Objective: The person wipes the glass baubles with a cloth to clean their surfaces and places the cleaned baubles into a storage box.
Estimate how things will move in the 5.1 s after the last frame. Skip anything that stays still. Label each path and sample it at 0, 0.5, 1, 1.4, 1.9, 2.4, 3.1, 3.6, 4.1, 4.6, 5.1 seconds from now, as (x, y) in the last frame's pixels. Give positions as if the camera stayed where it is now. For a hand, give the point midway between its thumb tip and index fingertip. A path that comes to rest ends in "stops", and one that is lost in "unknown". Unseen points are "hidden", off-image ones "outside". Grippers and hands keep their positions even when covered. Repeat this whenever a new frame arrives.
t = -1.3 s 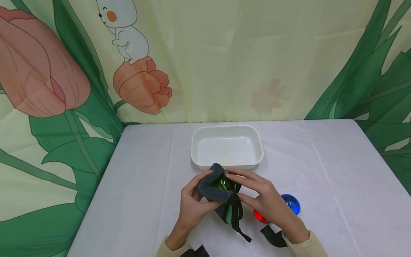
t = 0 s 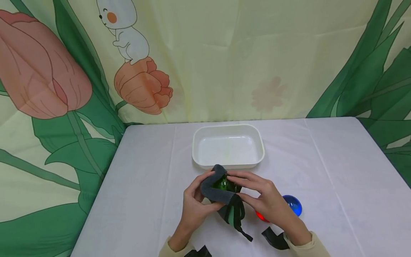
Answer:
dark gray and green cleaning cloth: (223, 197) (223, 195) (223, 197) (223, 196) (224, 195) (223, 195) (218, 194) (214, 192) (209, 192) (207, 195) (205, 197)
green glass bauble: (224, 184) (225, 183) (225, 185) (226, 183) (226, 182) (226, 182) (229, 178) (228, 169) (227, 154) (224, 150) (221, 151)
left hand: (221, 188) (221, 187) (222, 187) (222, 186) (222, 185) (221, 185) (215, 184) (210, 185) (204, 185) (202, 190) (201, 192)
right hand: (235, 189) (236, 187) (233, 187) (235, 184) (234, 187) (235, 183) (234, 179) (233, 171) (230, 156) (226, 150) (221, 152)

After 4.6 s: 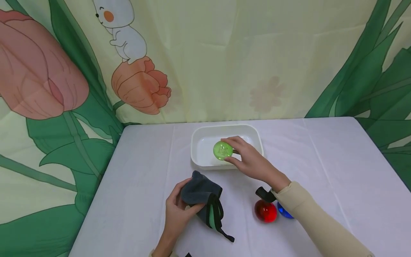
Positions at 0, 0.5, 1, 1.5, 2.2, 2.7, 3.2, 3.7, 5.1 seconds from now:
green glass bauble: (223, 151) (219, 152) (218, 152) (218, 153) (210, 159) stops
right hand: (225, 151) (219, 153) (218, 153) (216, 154) (216, 152) (225, 157) (237, 166) (246, 176) (262, 213)

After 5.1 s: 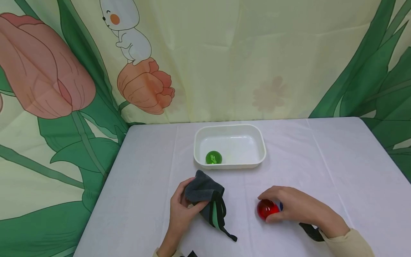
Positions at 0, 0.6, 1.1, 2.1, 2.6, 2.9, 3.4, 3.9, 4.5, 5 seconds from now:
dark gray and green cleaning cloth: (207, 196) (207, 196) (206, 195) (217, 190) (224, 189) (226, 189) (229, 190) (227, 189) stops
red glass bauble: (268, 210) (264, 209) (263, 205) (248, 180) (237, 175) (234, 173) (232, 173) (229, 174) stops
left hand: (204, 189) (203, 190) (202, 189) (215, 183) (223, 181) (225, 179) (229, 178) (226, 178) stops
right hand: (264, 212) (260, 214) (260, 209) (245, 181) (236, 174) (232, 172) (229, 172) (236, 173) (238, 178) (235, 175)

